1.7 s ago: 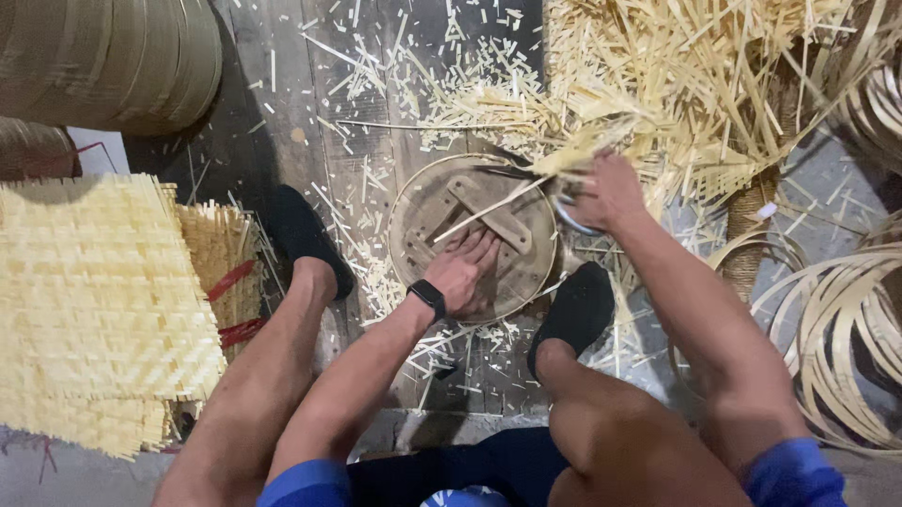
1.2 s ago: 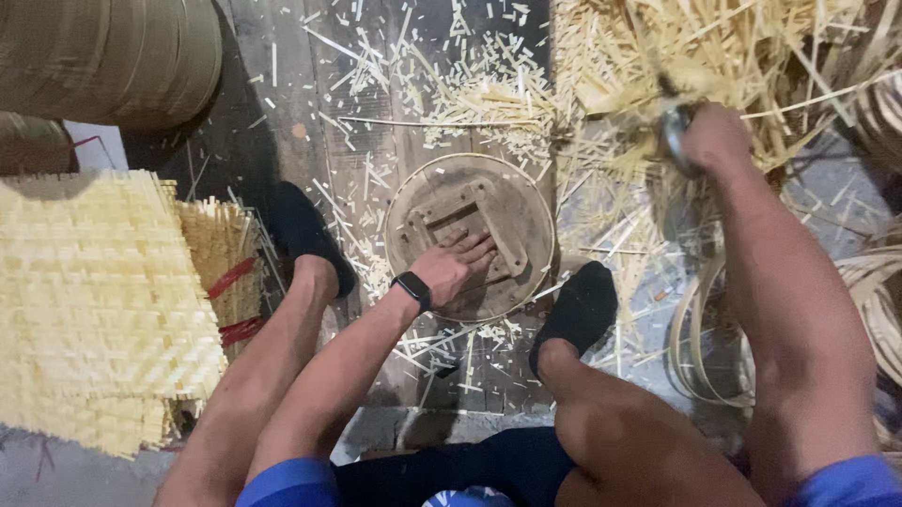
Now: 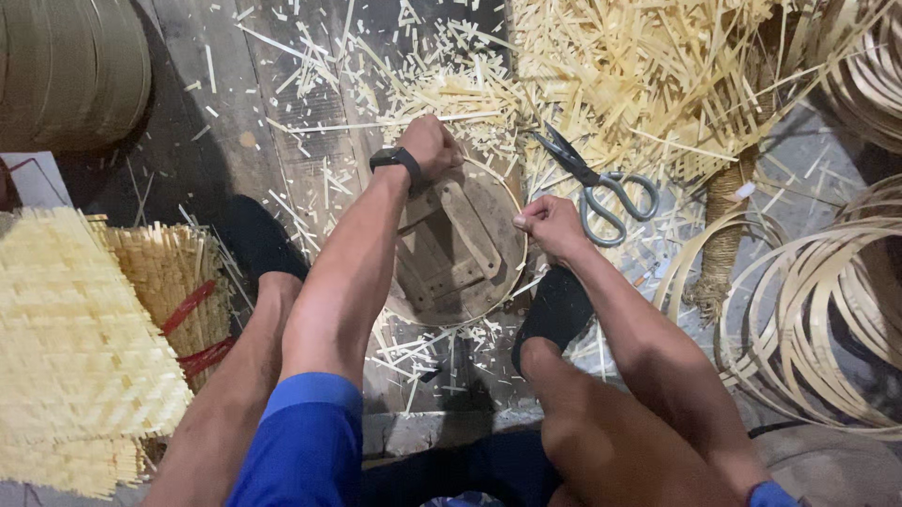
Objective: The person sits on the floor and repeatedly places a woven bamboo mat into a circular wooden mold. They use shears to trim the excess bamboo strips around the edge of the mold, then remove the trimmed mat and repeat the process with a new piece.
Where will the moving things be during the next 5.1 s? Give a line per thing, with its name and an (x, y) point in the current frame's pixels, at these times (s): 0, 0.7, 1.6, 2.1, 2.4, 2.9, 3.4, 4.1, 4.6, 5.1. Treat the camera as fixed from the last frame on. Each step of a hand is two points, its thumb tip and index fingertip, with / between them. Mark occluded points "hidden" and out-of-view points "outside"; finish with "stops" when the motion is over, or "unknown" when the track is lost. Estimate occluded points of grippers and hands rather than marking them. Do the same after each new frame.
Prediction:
round wooden mold: (451, 242) (434, 241) (455, 196) (450, 189) (449, 195) (455, 166) (537, 235) (512, 227) (480, 200) hidden
round woven bamboo tray: (451, 242) (434, 241) (453, 197) (450, 190) (447, 197) (414, 166) (401, 167) hidden hidden hidden
square woven bamboo mat: (68, 324) (68, 324) (68, 324) (68, 324) (68, 324) (68, 324) (68, 324) (68, 324) outside (411, 217)
left hand: (454, 157)/(456, 153) (365, 196)/(358, 197) (393, 250)/(394, 267) (438, 278)/(437, 284) (414, 261)/(411, 257) (380, 239)/(361, 208) (311, 206)/(330, 200) (388, 136)/(345, 93) (103, 274)/(107, 275) (457, 311)/(472, 298)
right hand: (517, 221)/(525, 220) (512, 243)/(520, 243) (537, 219)/(541, 208) (532, 222)/(537, 233) (519, 220)/(538, 204) (436, 207)/(451, 180) (588, 234)/(555, 200) (568, 226)/(526, 187) (567, 210)/(546, 190) (563, 207)/(532, 201)

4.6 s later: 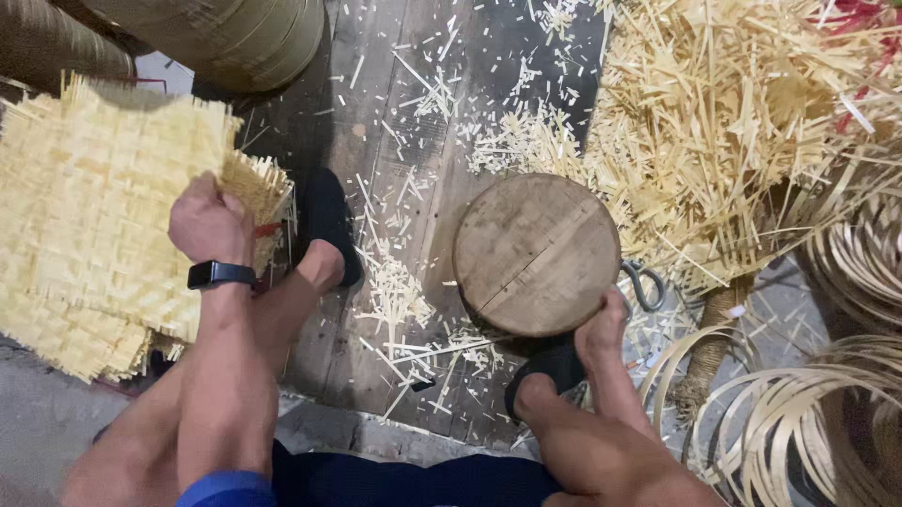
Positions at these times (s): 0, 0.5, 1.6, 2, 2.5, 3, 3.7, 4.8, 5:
round wooden mold: (537, 255) hidden (483, 240) hidden hidden hidden hidden hidden hidden
square woven bamboo mat: (130, 207) (505, 241) (535, 256) (507, 242) (493, 237) (487, 231) (499, 236) stops
thin bamboo hoop: hidden hidden hidden hidden hidden outside outside (485, 215) (482, 284)
left hand: (218, 194)/(221, 196) (511, 334)/(530, 326) (490, 319)/(494, 304) (426, 252)/(415, 239) (423, 244)/(403, 235) (418, 235)/(404, 227) (436, 232)/(389, 191) (484, 245)/(503, 229) (448, 248)/(446, 236)
right hand: (613, 285)/(595, 265) (614, 280)/(585, 269) (495, 302)/(501, 263) (496, 301)/(502, 262) (717, 270)/(751, 255) outside outside (493, 302)/(516, 250) (518, 293)/(535, 263)

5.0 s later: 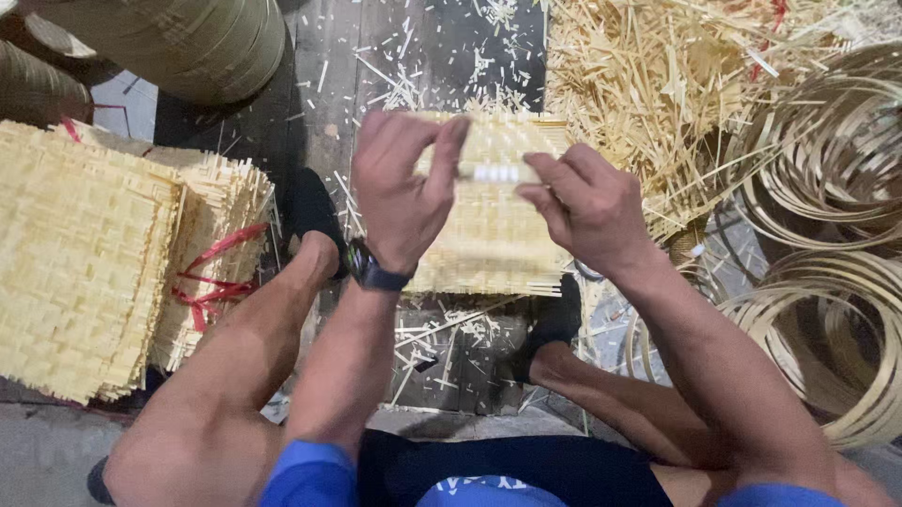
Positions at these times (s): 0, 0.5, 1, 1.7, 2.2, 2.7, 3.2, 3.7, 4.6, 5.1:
thin bamboo hoop: (490, 180) (575, 294) (579, 299) (538, 216) (503, 196) (483, 153) (496, 184) (474, 177) (472, 204) (474, 210)
left hand: (469, 131)/(458, 139) (483, 138)/(506, 227) (475, 155)/(502, 226) (436, 157)/(440, 191) (399, 131)/(400, 157) (363, 134)/(373, 159) (376, 156)/(383, 185) (368, 172)/(377, 176) (393, 204)/(390, 198) (397, 211)/(394, 201)
right hand: (518, 192)/(529, 163) (483, 233)/(542, 204) (488, 218)/(533, 210) (616, 130)/(615, 134) (616, 152)/(609, 124) (634, 147)/(586, 151) (620, 148)/(619, 194) (565, 183)/(562, 176) (547, 211)/(550, 205) (547, 214)/(552, 208)

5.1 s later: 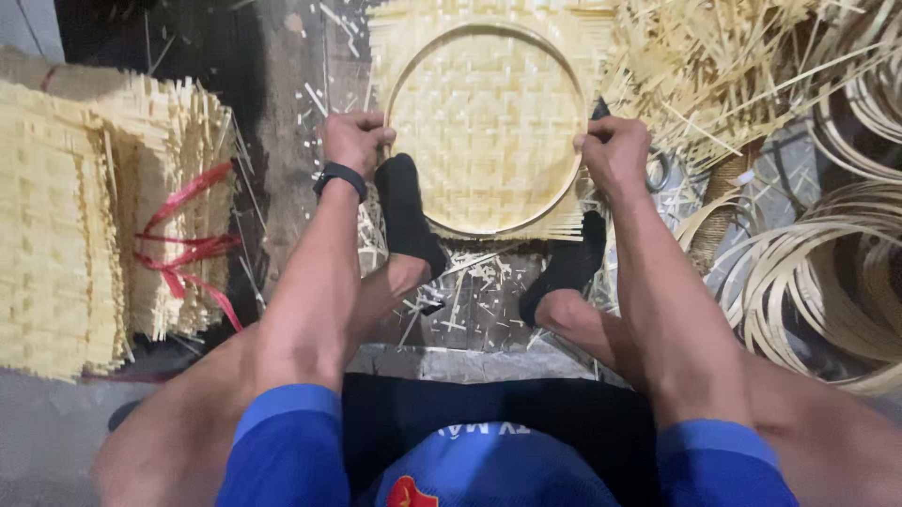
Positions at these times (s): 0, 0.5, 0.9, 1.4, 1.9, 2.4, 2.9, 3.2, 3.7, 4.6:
square woven bamboo mat: (486, 120) (486, 120) (486, 112) (483, 116) (487, 131) (477, 144) (478, 151) (474, 153) (483, 137) (473, 125)
thin bamboo hoop: (485, 130) (486, 126) (491, 132) (483, 126) (487, 132) (476, 148) (477, 154) (474, 157) (484, 141) (474, 128)
left hand: (387, 130)/(382, 116) (389, 127)/(382, 117) (485, 26)/(480, 7) (482, 22)/(479, 17) (489, 12)/(466, 32) (481, 18)/(457, 36) (456, 9)/outside (391, 73)/(391, 112) (389, 59)/(397, 96) (371, 116)/(361, 119)
right hand: (580, 135)/(587, 126) (583, 134)/(588, 129) (436, 232)/(442, 172) (500, 66)/(508, 26) (552, 24)/(557, 44) (556, 57)/(549, 74) outside/(450, 36) (410, 43)/(463, 60) (418, 229)/(416, 178) (609, 160)/(624, 130)

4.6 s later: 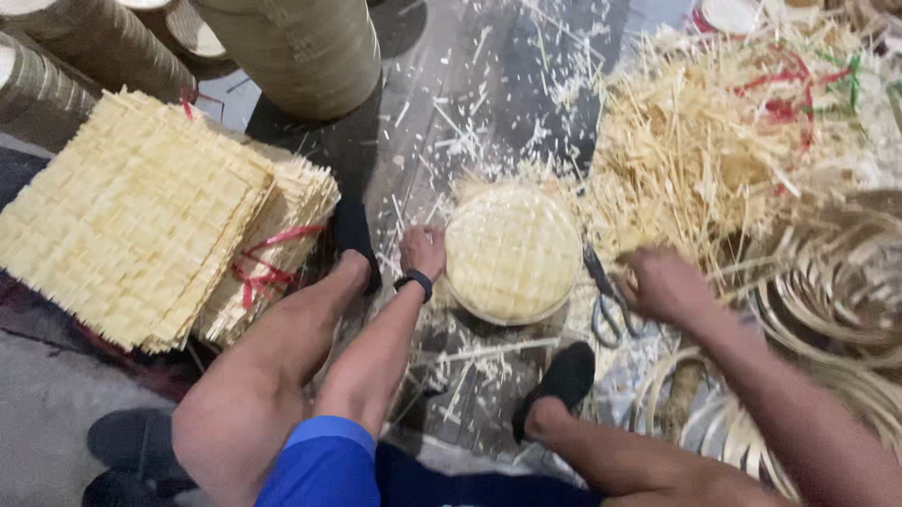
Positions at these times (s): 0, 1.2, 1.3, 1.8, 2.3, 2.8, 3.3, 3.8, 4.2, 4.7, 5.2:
large metal shears: (605, 290) (605, 290) (605, 290) (605, 290) (589, 297) (585, 280) (580, 260) (579, 269) (576, 260) (580, 262) (590, 272)
round wooden mold: hidden (516, 257) (524, 258) (526, 267) (508, 269) (514, 260) (515, 258) (510, 264) (514, 264) (512, 272) (508, 276)
square woven bamboo mat: (510, 251) (519, 260) (525, 261) (528, 269) (508, 269) (514, 260) (515, 258) (510, 264) (514, 264) (512, 272) (508, 276)
thin bamboo hoop: (510, 253) hidden hidden hidden (508, 269) (514, 260) (515, 258) (510, 264) (514, 264) (512, 272) (508, 276)
left hand: (440, 228)/(429, 229) (490, 249)/(461, 224) (503, 265)/(475, 229) (508, 272)/(502, 239) (550, 285)/(532, 235) (545, 289)/(544, 241) (534, 296)/(546, 244) (510, 309)/(542, 268) (500, 307)/(542, 281) (543, 305)/(531, 258) (513, 324)/(529, 275)
right hand: (612, 279)/(622, 264) (555, 252)/(572, 227) (538, 250)/(549, 216) (558, 271)/(566, 246) (593, 337)/(605, 327) (588, 294)/(608, 288) (584, 271)/(605, 269) (589, 276)/(602, 272) (590, 275)/(605, 271) (598, 275)/(609, 273) (600, 284)/(612, 287)

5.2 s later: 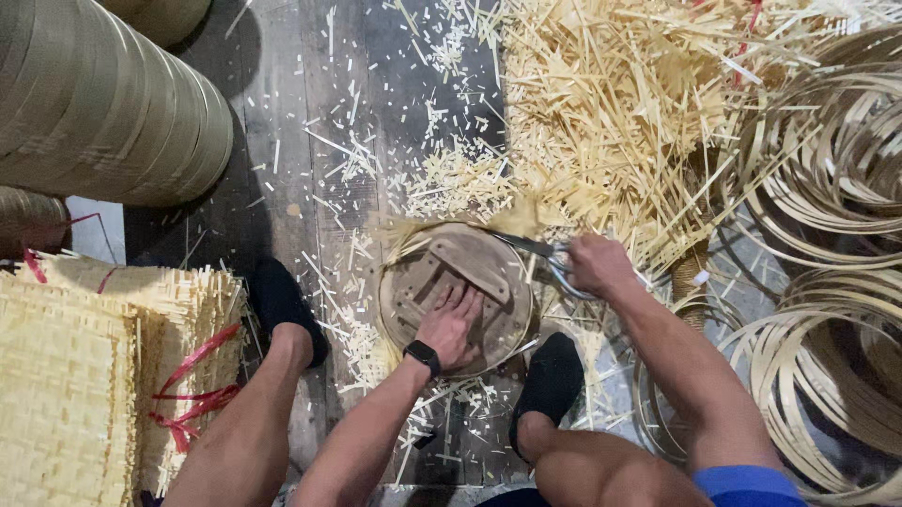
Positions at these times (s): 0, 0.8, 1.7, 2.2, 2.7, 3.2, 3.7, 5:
large metal shears: (547, 252) (511, 235) (520, 243) (532, 273) (523, 250) (515, 243) stops
left hand: (478, 348)/(477, 289) (502, 289)/(452, 249) (486, 327)/(476, 265) (485, 344)/(483, 280) (485, 341)/(482, 280) (460, 353)/(484, 298) (502, 312)/(460, 274) (460, 365)/(474, 307)
right hand: (560, 265)/(575, 261) (538, 251)/(553, 229) (531, 253)/(549, 238) (542, 295)/(562, 274) (540, 268)/(557, 253) (534, 256)/(540, 238) (536, 258)/(547, 250) (530, 261)/(551, 229)

